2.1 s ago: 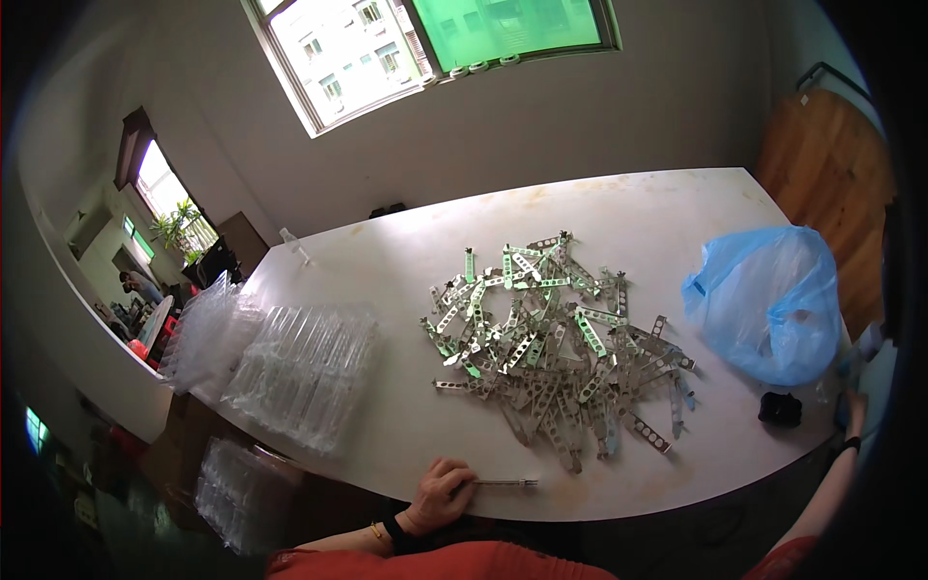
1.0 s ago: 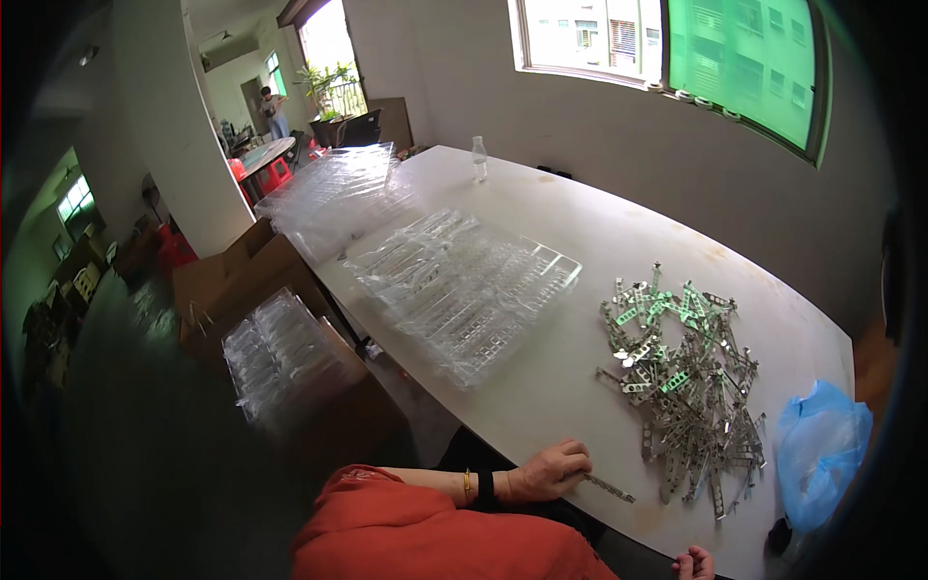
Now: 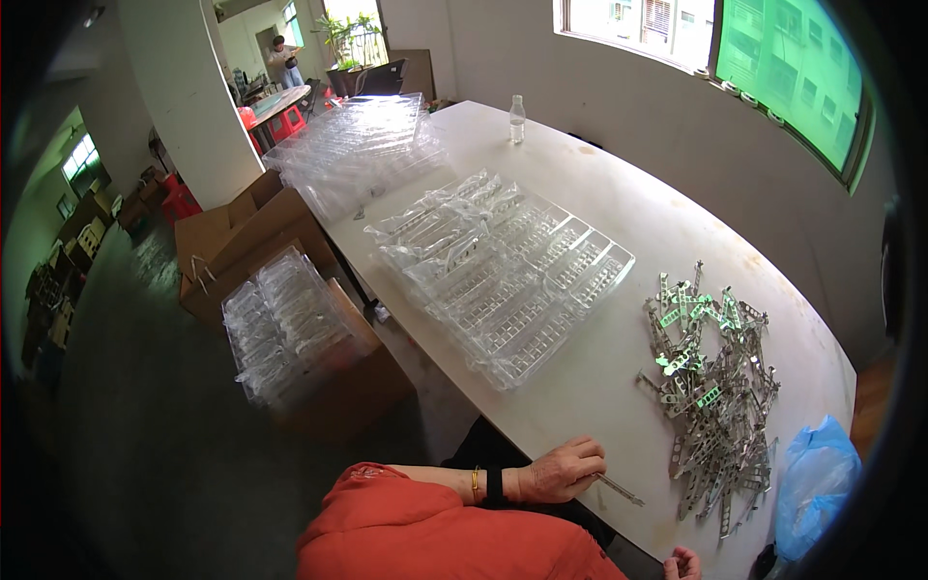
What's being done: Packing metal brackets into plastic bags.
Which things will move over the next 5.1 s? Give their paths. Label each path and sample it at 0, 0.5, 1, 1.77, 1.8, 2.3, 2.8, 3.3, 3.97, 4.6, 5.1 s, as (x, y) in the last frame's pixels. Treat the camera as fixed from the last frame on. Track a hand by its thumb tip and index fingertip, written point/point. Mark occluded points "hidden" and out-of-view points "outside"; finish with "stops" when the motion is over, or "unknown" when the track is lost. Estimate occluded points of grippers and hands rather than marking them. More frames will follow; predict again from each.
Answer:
perforated metal bracket: (618, 489) (617, 489) (618, 489) (615, 490) (616, 489) (605, 478) (609, 490) (605, 503) (608, 510) (613, 510) (601, 504)
left hand: (595, 476)/(600, 472) (594, 479)/(599, 473) (595, 477)/(600, 473) (596, 475)/(600, 472) (596, 475)/(600, 472) (585, 471)/(592, 467) (586, 475)/(591, 472) (584, 492)/(592, 488) (579, 500)/(600, 481) (583, 490)/(594, 488) (581, 484)/(590, 482)
right hand: (670, 560)/(676, 549) (667, 562)/(676, 549) (666, 562)/(676, 550) (664, 562)/(676, 547) (664, 562)/(676, 547) (662, 564)/(671, 553) (645, 548)/(661, 530) (628, 528)/(634, 521) (628, 533)/(633, 528) (626, 532)/(635, 523) (613, 523)/(618, 521)

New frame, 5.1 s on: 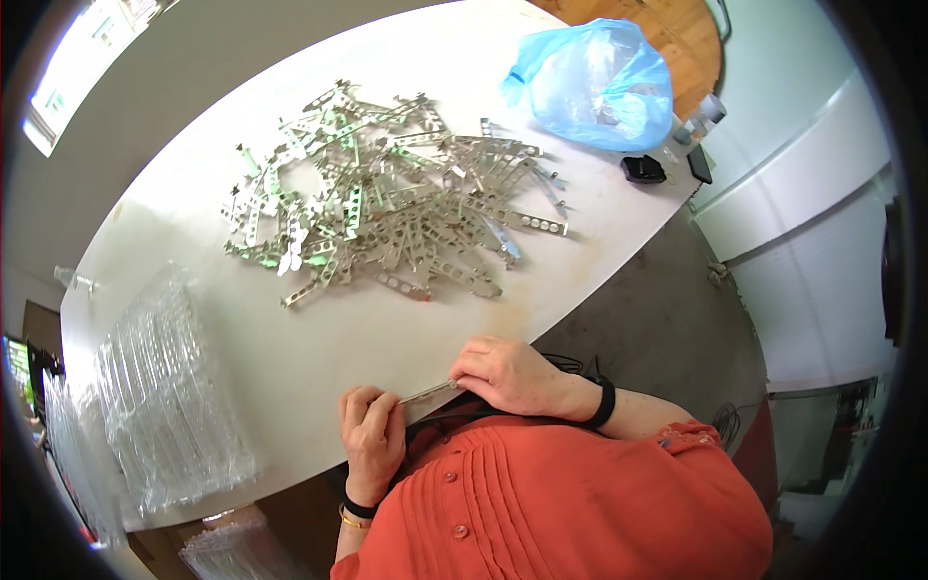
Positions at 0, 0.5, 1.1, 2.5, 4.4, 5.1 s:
right hand: (463, 382)/(463, 376) (461, 379)/(457, 371) (463, 372)/(457, 364) (469, 361)/(463, 357) (459, 366)/(455, 359) (460, 371)/(452, 363)

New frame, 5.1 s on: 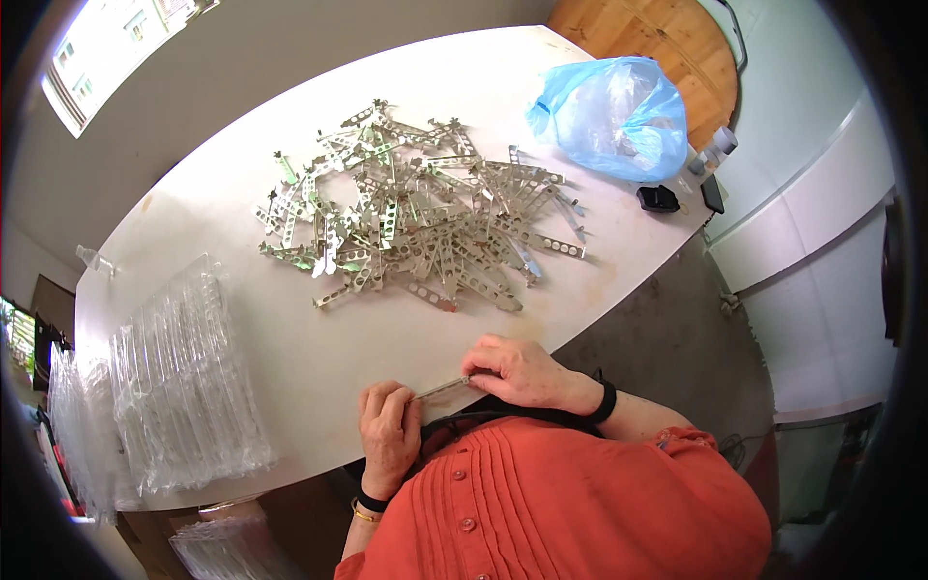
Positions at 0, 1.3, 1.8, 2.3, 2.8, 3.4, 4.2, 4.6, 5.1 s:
perforated metal bracket: (442, 387) (442, 388) (441, 386) (441, 384) (443, 384) (440, 385) (458, 409) (494, 420) (472, 412)
small clear plastic bag: hidden hidden hidden hidden hidden (619, 120) (480, 303) (424, 335) (417, 361)
left hand: (413, 401)/(411, 397) (412, 402)/(410, 397) (411, 403)/(407, 398) (411, 401)/(407, 397) (412, 399)/(408, 395) (411, 401)/(407, 397) (420, 422)/(419, 418) (450, 428)/(450, 419) (433, 423)/(432, 416)
right hand: (478, 380)/(471, 373) (476, 383)/(470, 374) (523, 337)/(517, 319) (581, 176)/(591, 150) (571, 156)/(588, 150) (607, 143)/(607, 135) (490, 325)/(485, 319) (443, 393)/(427, 361) (448, 383)/(425, 357)

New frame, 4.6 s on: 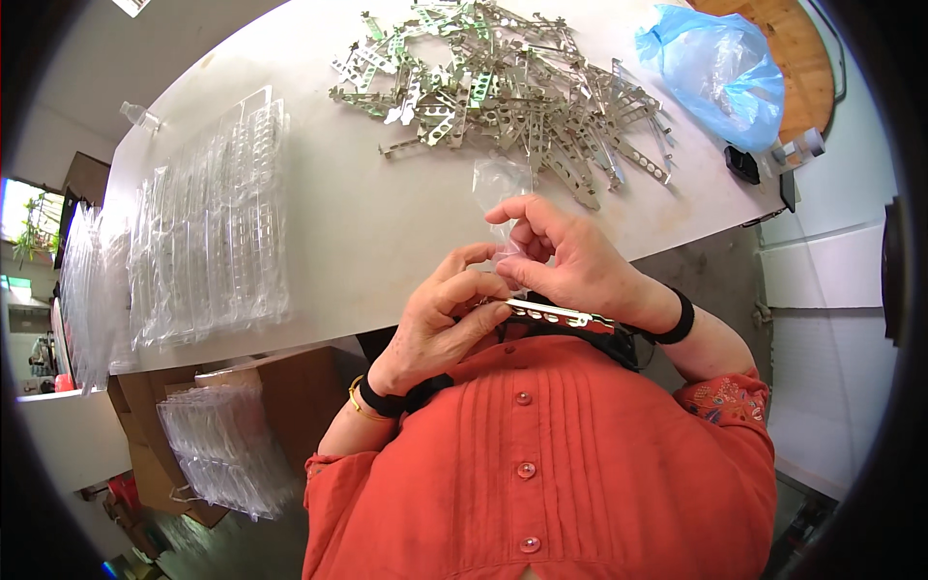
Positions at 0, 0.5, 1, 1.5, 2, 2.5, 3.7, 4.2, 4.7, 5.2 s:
perforated metal bracket: (551, 313) (529, 298) (494, 261) (475, 252) (469, 253) (472, 239) (471, 231) (506, 238) (515, 227) (520, 221)
small clear plastic bag: (502, 196) (486, 224) (496, 207) (493, 184) (502, 175) (501, 144) (511, 189) (540, 192) (536, 199) (545, 198)
left hand: (500, 310)/(504, 299) (484, 300)/(484, 292) (450, 282)/(452, 277) (435, 283)/(433, 283) (450, 275)/(446, 273) (447, 275)/(440, 272) (433, 262)/(441, 252) (469, 264)/(475, 257) (479, 259)/(484, 249) (466, 272)/(462, 249)
right hand: (506, 266)/(498, 225) (514, 257)/(496, 220) (526, 228)/(513, 199) (531, 209)/(513, 180) (492, 248)/(473, 213) (503, 222)/(497, 187) (595, 193)/(605, 155) (524, 236)/(514, 223) (497, 248)/(484, 240) (506, 240)/(500, 236)

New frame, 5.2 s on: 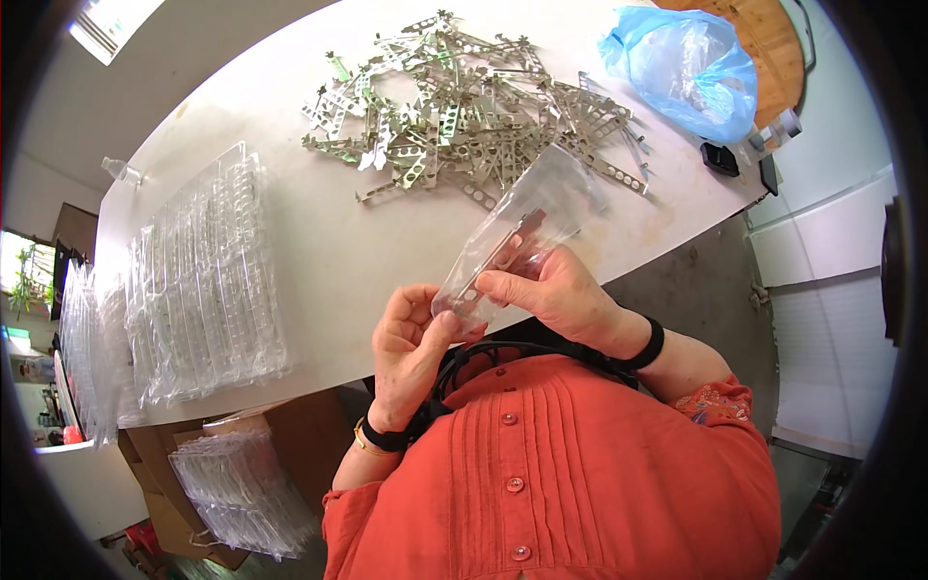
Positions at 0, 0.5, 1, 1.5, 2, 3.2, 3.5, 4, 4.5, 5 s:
perforated metal bracket: (500, 258) (504, 263) (500, 269) (501, 279) (508, 276) (511, 260) (507, 262) (511, 262) (504, 270) (485, 286)
small clear plastic bag: (522, 232) (518, 243) (511, 255) (506, 264) (511, 263) (527, 246) (521, 251) (519, 254) (514, 261) (500, 274)
left hand: (453, 313)/(447, 291) (460, 323)/(451, 301) (464, 330)/(453, 285) (461, 334)/(458, 306) (459, 330)/(463, 307) (447, 331)/(450, 319) (469, 331)/(460, 300) (464, 326)/(461, 307) (457, 332)/(457, 314) (469, 317)/(468, 296)
right hand: (488, 280)/(482, 276) (481, 297)/(471, 291) (474, 313)/(464, 308) (475, 330)/(466, 328) (479, 309)/(471, 314) (492, 282)/(492, 306) (486, 290)/(487, 311) (479, 310)/(474, 319) (476, 319)/(472, 327) (469, 336)/(463, 331)

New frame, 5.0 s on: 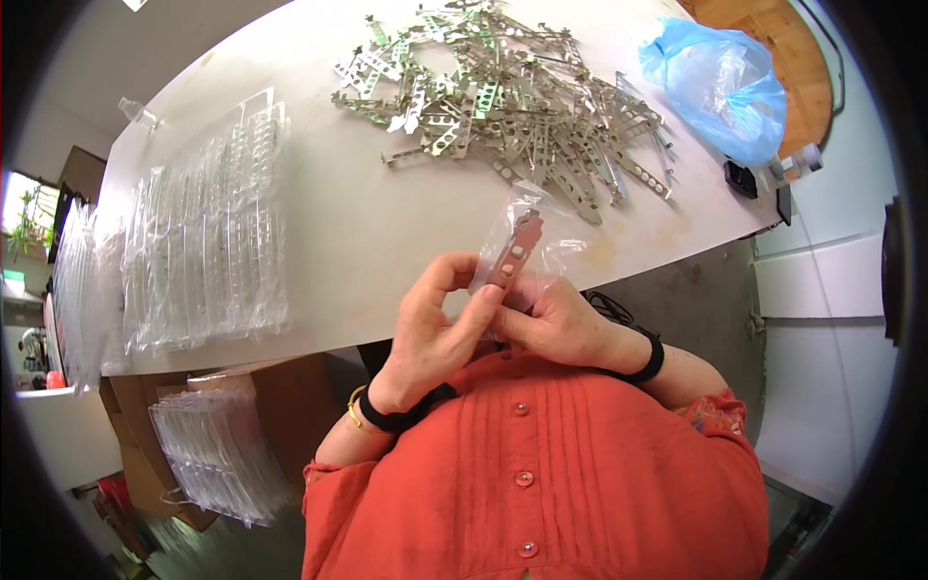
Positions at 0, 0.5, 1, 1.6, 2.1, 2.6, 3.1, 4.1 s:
perforated metal bracket: (508, 261) (491, 269) (500, 276) (501, 278) (508, 268) (519, 241) (515, 258) (507, 280)
small clear plastic bag: (523, 251) (507, 260) (507, 267) (505, 267) (510, 262) (515, 245) (509, 260) (509, 276)
left hand: (488, 290)/(488, 270) (481, 283)/(489, 272) (486, 293)/(492, 286) (485, 295)/(488, 287) (478, 281)/(483, 267) (456, 285)/(463, 258) (462, 271)/(465, 261) (503, 301)/(496, 293)
right hand: (485, 310)/(478, 305) (498, 327)/(489, 299) (521, 273)/(509, 259) (537, 262)/(523, 243) (526, 259)/(519, 247) (561, 214)/(551, 211) (554, 229)/(544, 227) (527, 269)/(520, 258)

